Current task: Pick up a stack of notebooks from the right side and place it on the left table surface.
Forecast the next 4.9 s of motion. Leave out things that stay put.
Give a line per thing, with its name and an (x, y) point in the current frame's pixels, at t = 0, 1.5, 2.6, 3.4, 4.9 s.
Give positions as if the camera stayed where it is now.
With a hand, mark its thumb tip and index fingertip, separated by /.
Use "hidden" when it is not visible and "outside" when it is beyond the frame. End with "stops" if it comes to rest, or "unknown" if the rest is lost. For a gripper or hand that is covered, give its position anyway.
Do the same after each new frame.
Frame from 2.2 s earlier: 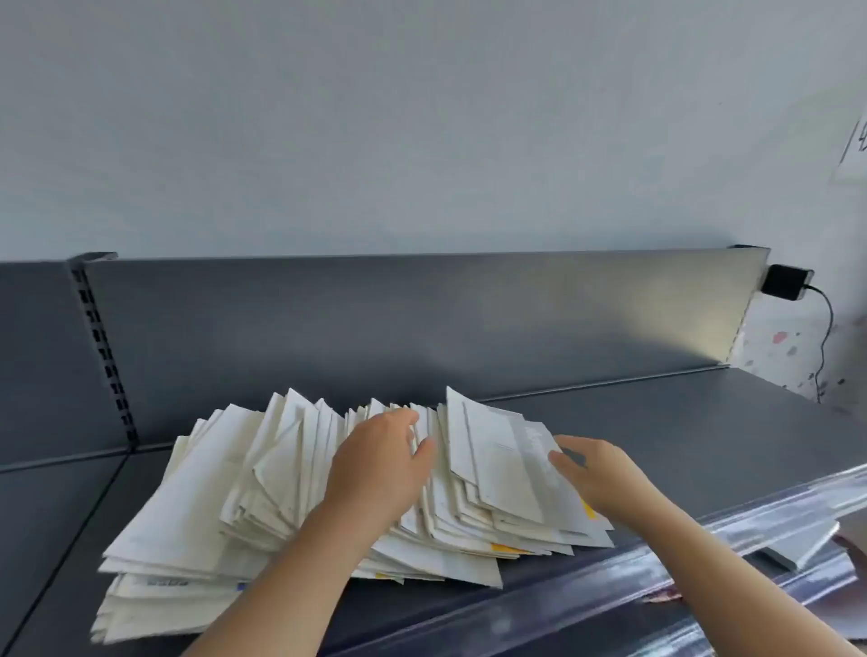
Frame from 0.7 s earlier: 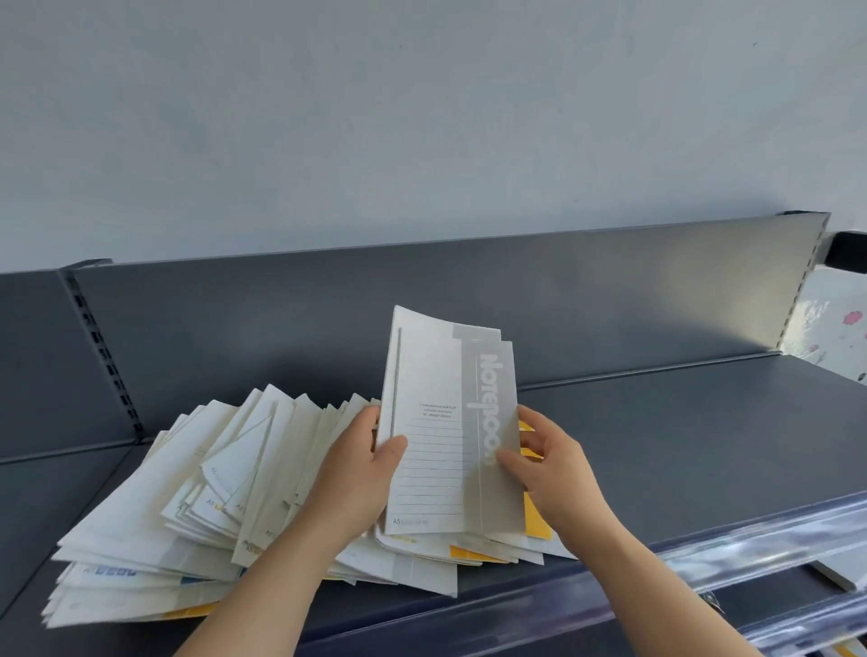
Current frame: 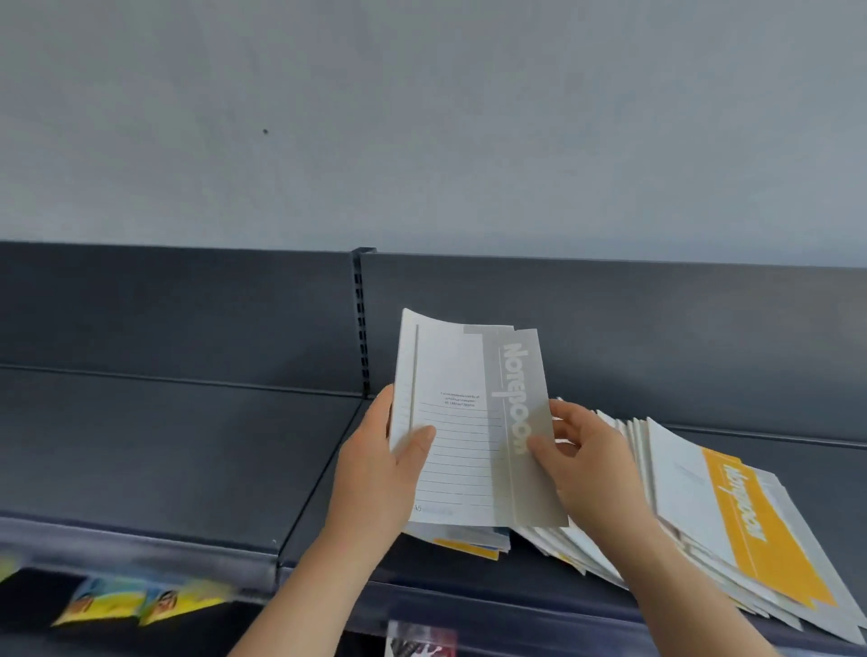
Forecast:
grey and white notebook stack: (474, 423) outside outside stops
left hand: (428, 422)/(431, 384) outside outside outside (184, 442)/(222, 415)
right hand: (534, 431)/(531, 407) (12, 390)/(13, 377) outside outside (226, 508)/(281, 483)

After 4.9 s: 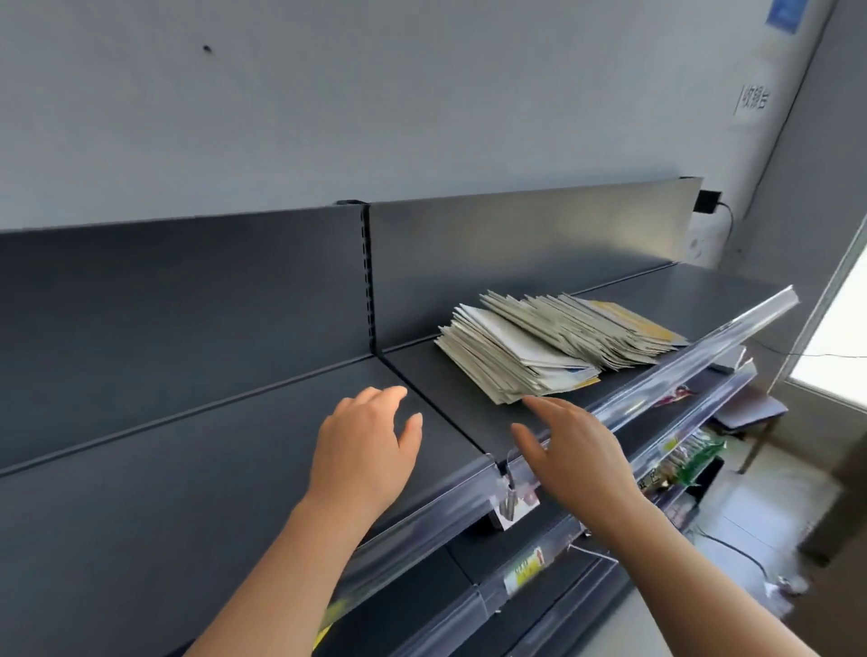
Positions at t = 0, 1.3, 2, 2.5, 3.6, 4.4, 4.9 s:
yellow and white notebook stack: (634, 322) (644, 299) (632, 311) (605, 264) (128, 510) outside outside
left hand: (417, 404)/(406, 376) (615, 305)/(609, 312) (600, 307)/(583, 301) (582, 272)/(575, 257) (22, 600)/outside outside outside
right hand: (513, 418)/(521, 386) (652, 327)/(650, 337) (651, 324)/(636, 320) (617, 281)/(613, 273) (213, 486)/(204, 454) outside outside

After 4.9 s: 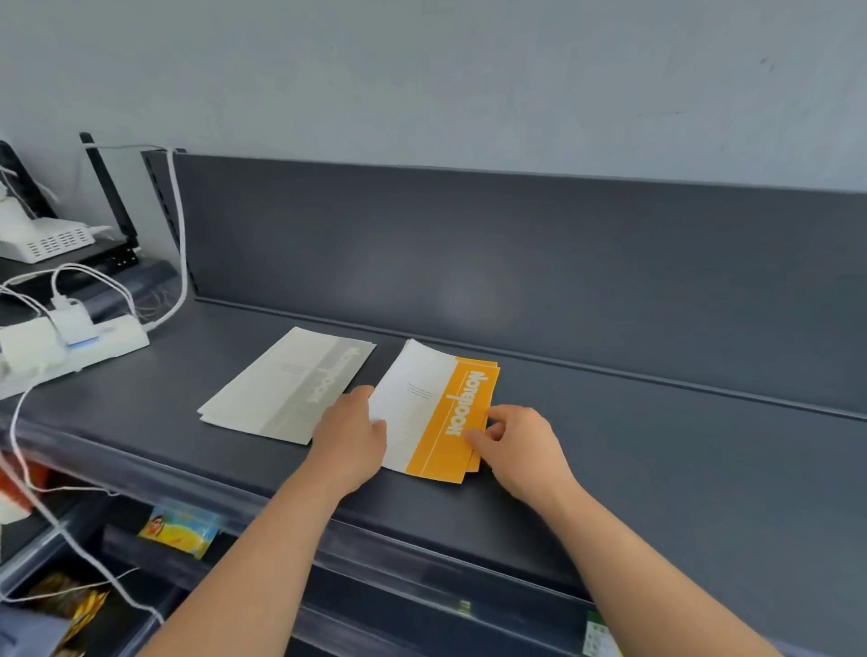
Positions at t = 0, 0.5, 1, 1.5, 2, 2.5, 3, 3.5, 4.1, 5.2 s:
yellow and white notebook stack: (431, 412) (426, 417) (405, 401) stops
left hand: (377, 415)/(380, 397) (369, 411)/(370, 379) (524, 409)/(519, 375) outside outside outside outside outside outside outside
right hand: (468, 423)/(472, 427) (469, 425)/(472, 424) (600, 435)/(610, 427) outside outside unknown

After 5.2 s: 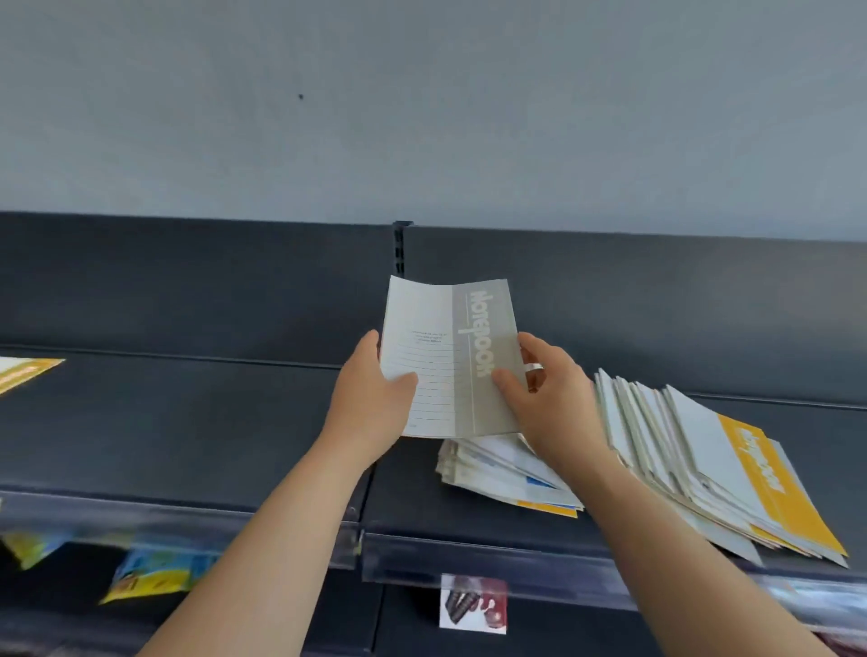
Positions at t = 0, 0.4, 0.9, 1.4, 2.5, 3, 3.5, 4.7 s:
grey and white notebook stack: (451, 359) (205, 383) (70, 393) (59, 400) (39, 401) stops
yellow and white notebook stack: (748, 471) (748, 471) (748, 471) (748, 471) (748, 471) (748, 471) (748, 471) (687, 449)
left hand: (405, 371)/(414, 350) (144, 401)/(168, 368) outside/(18, 401) outside/(15, 402) outside/(9, 352) (142, 373)/(167, 366) (376, 400)/(390, 399) (678, 424)/(662, 426)
right hand: (501, 364)/(496, 342) (255, 385)/(247, 367) (111, 396)/(108, 381) (84, 399)/(95, 390) (76, 386)/(109, 368) (199, 394)/(233, 368) (452, 438)/(480, 408) (752, 483)/(727, 465)

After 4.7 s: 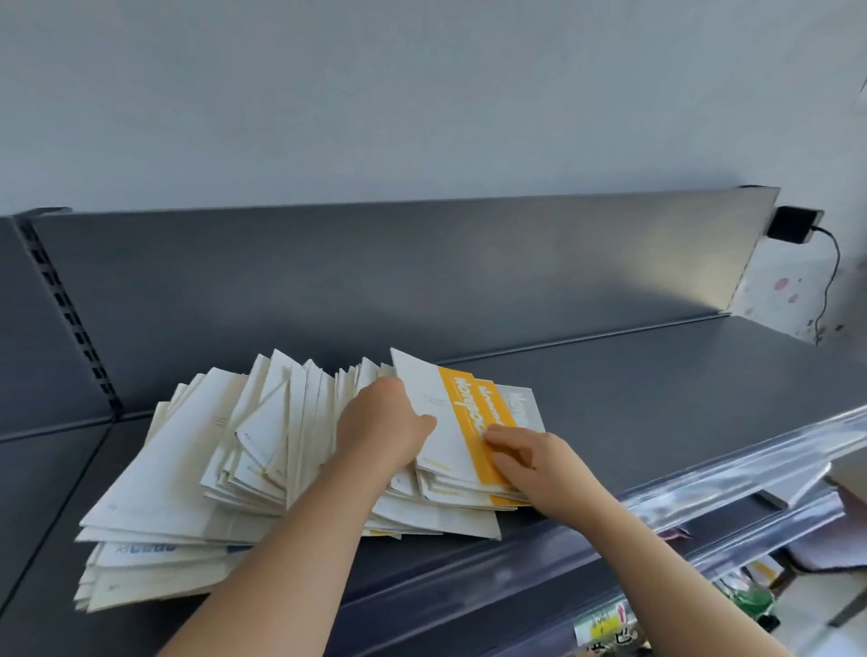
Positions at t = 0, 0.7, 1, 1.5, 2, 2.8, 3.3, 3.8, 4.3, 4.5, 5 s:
yellow and white notebook stack: (454, 423) (428, 407) (367, 374) (6, 431) outside outside outside outside stops
left hand: (426, 408)/(408, 416) (393, 406)/(394, 379) (314, 394)/(311, 357) outside outside outside outside outside outside (23, 510)/(72, 478) (346, 431)/(358, 420)
right hand: (495, 449)/(478, 435) (488, 426)/(479, 407) (418, 390)/(427, 353) (31, 424)/(6, 400) outside outside outside outside outside/(45, 490) (205, 530)/(257, 471) (480, 471)/(494, 448)

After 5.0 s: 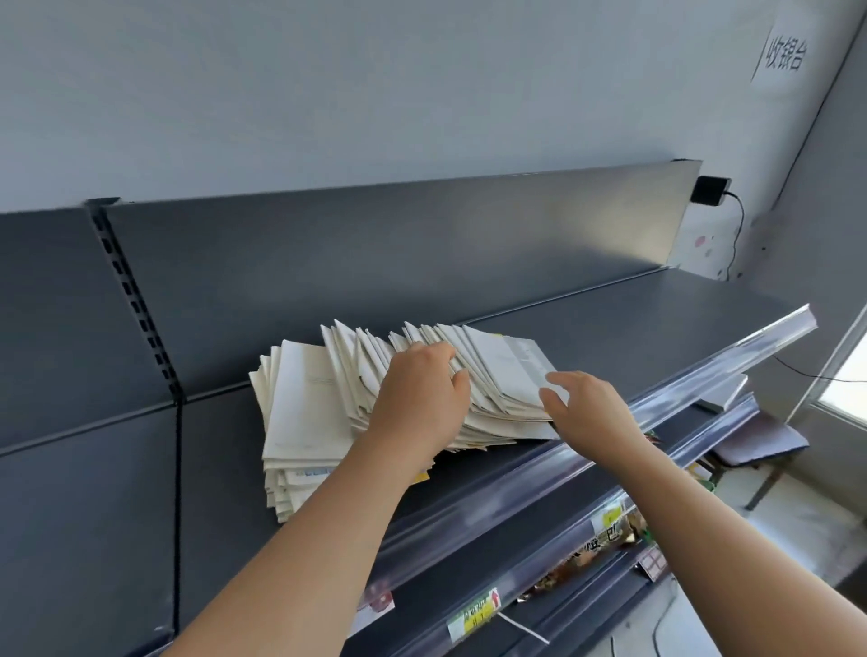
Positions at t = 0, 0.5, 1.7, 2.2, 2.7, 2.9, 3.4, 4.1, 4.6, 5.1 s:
grey and white notebook stack: (512, 368) (501, 367) (467, 350) (419, 339) (112, 430) outside outside hidden hidden hidden
left hand: (456, 361)/(452, 357) (480, 348)/(465, 366) (447, 343)/(444, 340) (391, 368)/(410, 329) (15, 498)/(27, 458) outside unknown
right hand: (544, 386)/(544, 373) (536, 383)/(526, 387) (531, 365)/(516, 354) (470, 328)/(470, 310) (197, 406)/(181, 391) outside outside unknown

